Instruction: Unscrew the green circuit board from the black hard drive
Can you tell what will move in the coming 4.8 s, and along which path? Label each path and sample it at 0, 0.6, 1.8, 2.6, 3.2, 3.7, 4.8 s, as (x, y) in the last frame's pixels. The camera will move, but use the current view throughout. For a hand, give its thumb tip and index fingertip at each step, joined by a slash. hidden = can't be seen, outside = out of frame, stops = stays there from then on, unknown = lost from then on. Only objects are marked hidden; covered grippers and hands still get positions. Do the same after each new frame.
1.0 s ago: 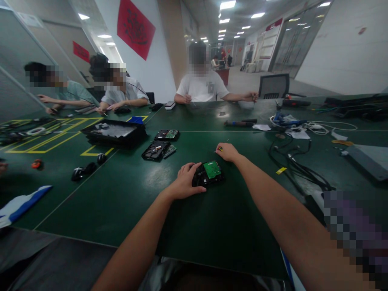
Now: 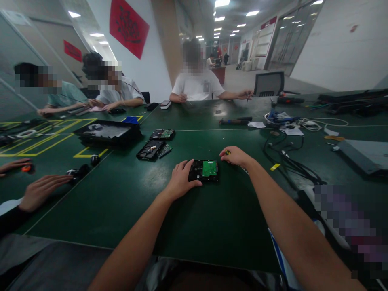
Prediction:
green and yellow screwdriver: (229, 154) (232, 153) (222, 153) (218, 158) (218, 158) (216, 161) (227, 141)
left hand: (200, 182)/(193, 159) (212, 185)/(200, 164) (217, 183)/(209, 160) (215, 182)/(209, 164) stops
right hand: (222, 159)/(220, 156) (224, 158)/(225, 159) (219, 160)/(216, 159) (214, 164)/(213, 164) (214, 164)/(213, 163) (212, 166)/(211, 165) (223, 143)/(220, 137)

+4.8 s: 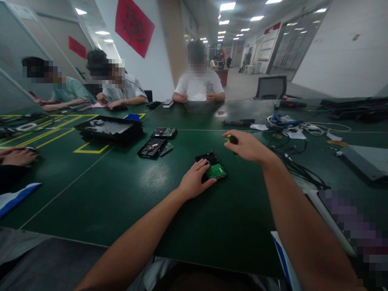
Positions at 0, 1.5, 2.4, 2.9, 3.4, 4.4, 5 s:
green and yellow screwdriver: (231, 141) (222, 144) (221, 145) (220, 146) stops
right hand: (227, 143)/(223, 137) (220, 146)/(217, 142) (219, 147)/(216, 144) (218, 148)/(216, 144) (218, 147)/(215, 144) (219, 149)/(215, 147) (220, 152)/(214, 144)

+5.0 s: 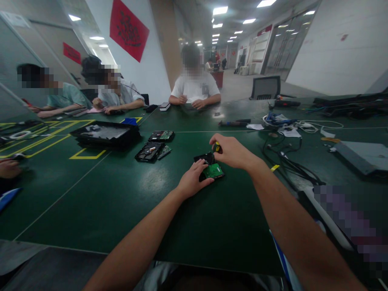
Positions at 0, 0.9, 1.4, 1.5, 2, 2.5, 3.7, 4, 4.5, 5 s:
green and yellow screwdriver: (216, 149) (212, 152) (211, 151) (210, 151) (210, 153) (211, 153) (213, 152) stops
right hand: (217, 153)/(210, 145) (210, 145)/(205, 147) (208, 141)/(206, 144) (208, 141)/(205, 144) (209, 145)/(206, 148) (209, 145)/(206, 147) (213, 145)/(212, 146) stops

